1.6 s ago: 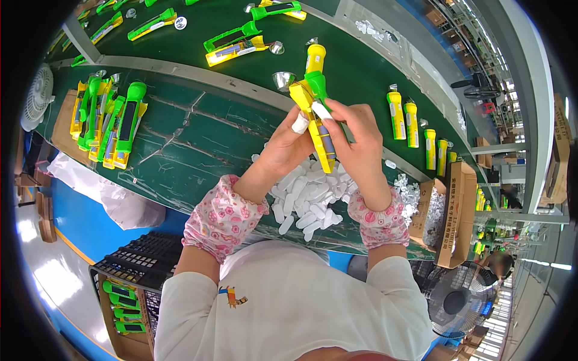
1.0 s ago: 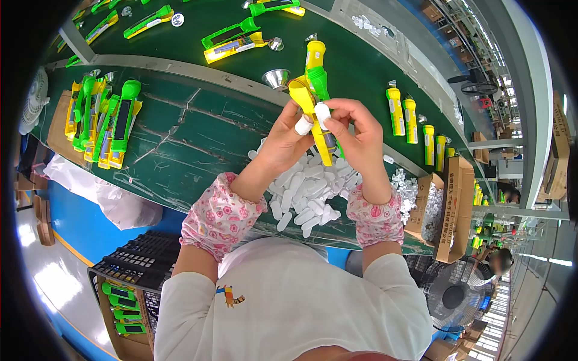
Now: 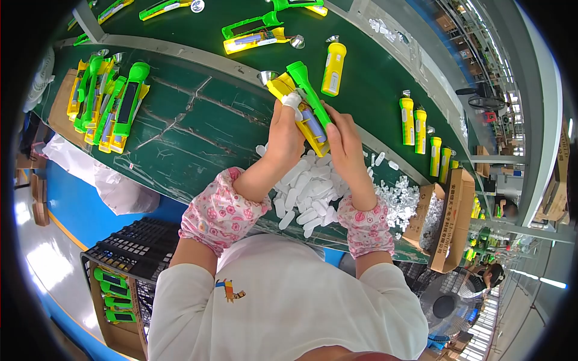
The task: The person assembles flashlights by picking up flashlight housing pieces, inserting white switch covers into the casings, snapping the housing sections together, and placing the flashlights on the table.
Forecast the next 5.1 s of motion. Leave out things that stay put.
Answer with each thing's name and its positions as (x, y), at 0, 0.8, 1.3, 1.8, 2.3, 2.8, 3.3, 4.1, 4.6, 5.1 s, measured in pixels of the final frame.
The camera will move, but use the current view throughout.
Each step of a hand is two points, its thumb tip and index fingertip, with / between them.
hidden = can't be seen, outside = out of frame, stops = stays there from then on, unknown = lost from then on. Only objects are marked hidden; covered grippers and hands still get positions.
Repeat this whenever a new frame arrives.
yellow and green flashlight: (303, 108) (305, 112) (349, 123) (312, 117) (339, 133) (339, 133) (329, 135) (388, 102) (404, 117) (404, 117)
yellow and green flashlight: (254, 34) (254, 34) (254, 34) (254, 34) (254, 34) (254, 34) (254, 34) (254, 34) (297, 52) (313, 99)
left hand: (293, 96)/(299, 91) (301, 100)/(309, 95) (318, 101)/(338, 109) (302, 92)/(322, 111) (331, 122)/(333, 114) (337, 134)/(335, 111) (328, 118)/(329, 115) (274, 63)/(260, 19) (292, 65)/(281, 45) (311, 92)/(316, 96)
right hand: (334, 125)/(327, 109) (314, 142)/(318, 113) (334, 155)/(359, 129) (382, 186)/(387, 179) (350, 130)/(352, 122) (345, 128)/(355, 120) (336, 128)/(351, 103) (386, 107)/(389, 111) (373, 139)/(374, 131) (348, 156)/(354, 154)

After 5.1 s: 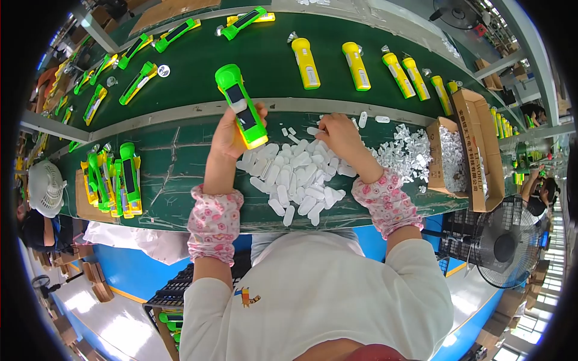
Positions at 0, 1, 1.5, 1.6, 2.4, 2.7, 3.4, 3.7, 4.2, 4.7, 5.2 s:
yellow and green flashlight: (241, 106) (231, 122) (226, 113) (221, 115) (220, 126) (220, 129) (245, 121) (266, 123) (264, 129) (257, 119) (247, 61)
yellow and green flashlight: (247, 22) (247, 22) (247, 22) (247, 22) (247, 22) (247, 22) (247, 22) (247, 22) (247, 22) (247, 22) (264, 19)
white oval switch cover: (315, 132) (252, 113) (244, 109) (228, 117) hidden hidden hidden hidden hidden hidden hidden
small white switch button: hidden hidden hidden hidden hidden hidden hidden hidden (274, 121) (266, 104) hidden
left hand: (239, 101)/(251, 100) (234, 118)/(252, 92) (225, 113)/(243, 96) (221, 108)/(237, 96) (224, 114)/(230, 106) (209, 110)/(217, 102) (229, 108)/(247, 106) (250, 112)/(267, 107) (269, 127)/(268, 109) (264, 109)/(261, 98) (249, 55)/(245, 56)
right hand: (321, 133)/(325, 128) (258, 118)/(253, 104) (255, 124)/(248, 95) (262, 132)/(265, 100) (261, 140)/(247, 117) (258, 154)/(243, 128) (387, 148)/(385, 146) (381, 147)/(381, 142) (281, 121)/(276, 115) (269, 102)/(273, 85) (284, 22)/(279, 12)

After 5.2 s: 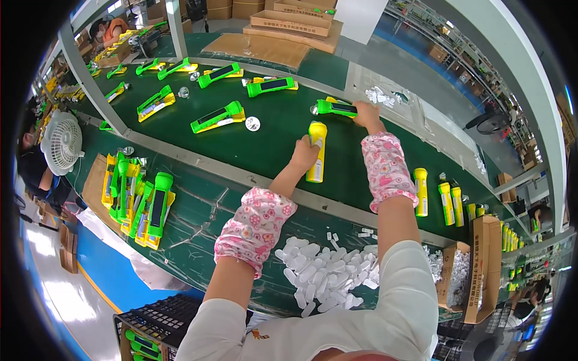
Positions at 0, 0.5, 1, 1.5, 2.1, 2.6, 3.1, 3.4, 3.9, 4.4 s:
yellow and green flashlight: (316, 152) (323, 162) (334, 181) stops
yellow and green flashlight: (339, 108) (337, 181) (326, 211) (337, 228) (342, 231) (351, 245) (351, 241) (359, 248) (333, 231) (322, 230)
white oval switch cover: hidden hidden (355, 259) (374, 259) (356, 233) (352, 249) (351, 245) (356, 246) hidden hidden
left hand: (318, 145)/(313, 143) (331, 179)/(344, 177) (322, 208)/(334, 199) (334, 225)/(344, 218) (323, 221)/(346, 214) (337, 239)/(353, 224) (346, 242)/(351, 217) (347, 240)/(359, 225) (319, 217)/(329, 209) (309, 217)/(321, 211)
right hand: (355, 118)/(354, 105) (347, 215)/(361, 191) (360, 266)/(364, 260) (373, 249)/(372, 244) (361, 233)/(359, 225) (352, 251)/(351, 243) (350, 252)/(359, 231) (340, 227)/(352, 198) (356, 247)/(360, 226) (336, 252)/(338, 231)

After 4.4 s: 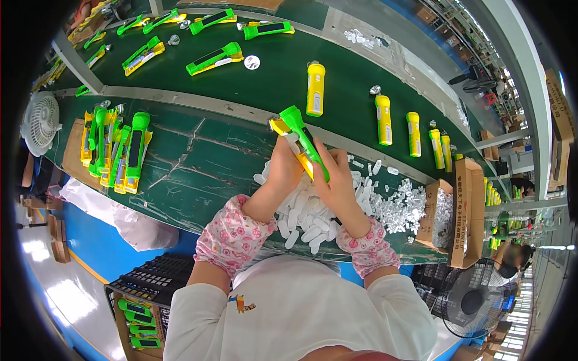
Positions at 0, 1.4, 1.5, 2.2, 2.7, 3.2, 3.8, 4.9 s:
yellow and green flashlight: (301, 144) (330, 156) (329, 156) (309, 151) (370, 101) (373, 108) (388, 119) (388, 119)
yellow and green flashlight: (88, 137) (88, 137) (88, 137) (88, 137) (88, 137) (86, 126) (256, 115) (300, 130)
left hand: (287, 133)/(300, 128) (324, 147)/(329, 139) (324, 149)/(327, 140) (315, 144)/(318, 131) (122, 117)/(96, 120) (91, 129)/(84, 132) (244, 114)/(269, 102) (275, 116)/(308, 118)
right hand: (316, 166)/(318, 143) (343, 153)/(346, 149) (338, 150)/(341, 146) (321, 161)/(329, 131) (372, 113)/(376, 107) (377, 121)/(384, 117) (331, 157)/(330, 149) (322, 175)/(320, 163)

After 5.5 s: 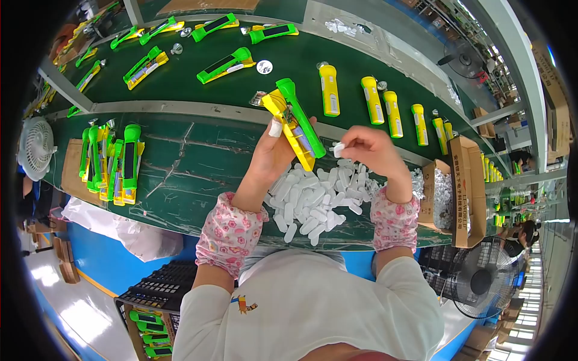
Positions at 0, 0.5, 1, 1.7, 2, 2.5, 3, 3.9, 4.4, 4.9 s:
yellow and green flashlight: (294, 125) (298, 131) (285, 124) (296, 134) (292, 134) (296, 135) (289, 136) (290, 137) (284, 137) (282, 136)
white oval switch cover: (339, 149) (296, 130) hidden hidden hidden hidden hidden hidden hidden hidden
small white plastic piece: hidden hidden hidden (318, 171) (302, 163) hidden hidden hidden hidden hidden
left hand: (274, 118)/(295, 104) (287, 130)/(294, 111) (268, 114)/(279, 104) (276, 120)/(295, 110) (275, 121)/(296, 111) (284, 123)/(300, 117) (277, 122)/(288, 116) (276, 125)/(288, 120) (269, 124)/(279, 121) (272, 127)/(278, 120)
right hand: (340, 156)/(340, 147) (301, 137)/(300, 125) (389, 172)/(390, 164) (325, 174)/(320, 163) (316, 175)/(305, 165) (328, 163)/(329, 144) (310, 144)/(310, 123) (302, 167)/(309, 126) (304, 147)/(306, 130) (304, 149)/(303, 130)

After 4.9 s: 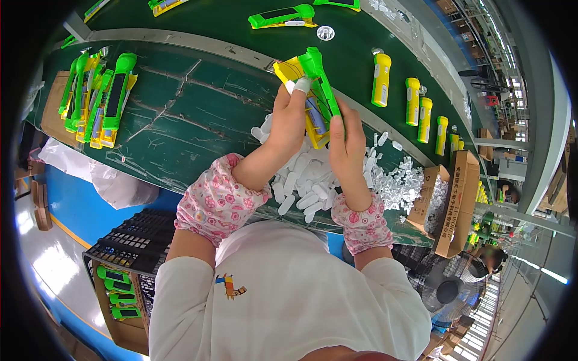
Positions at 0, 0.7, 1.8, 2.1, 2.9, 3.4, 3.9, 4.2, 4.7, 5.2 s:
yellow and green flashlight: (312, 97) (325, 95) (337, 116) (335, 113) (371, 68) (388, 78) stops
yellow and green flashlight: (282, 17) (282, 17) (282, 17) (282, 17) (309, 25) (298, 91) (309, 131) (307, 113) (331, 107) (348, 107)
white oval switch cover: hidden hidden hidden hidden hidden hidden hidden (364, 144) (372, 162) (346, 101)
left hand: (302, 84)/(308, 78) (306, 67)/(321, 71) (333, 107)/(336, 94) (335, 116)/(334, 92) (302, 36)/(295, 16) (310, 75)/(303, 93) (321, 120)/(323, 116) (320, 102)/(320, 112) (327, 87)/(340, 99) (340, 102)/(341, 79)
right hand: (336, 119)/(337, 97) (321, 138)/(331, 108) (351, 114)/(351, 104) (349, 111)/(351, 104) (364, 74)/(379, 67) (368, 105)/(390, 76) (352, 111)/(348, 99) (364, 153)/(371, 145) (371, 163)/(377, 161) (350, 105)/(355, 94)

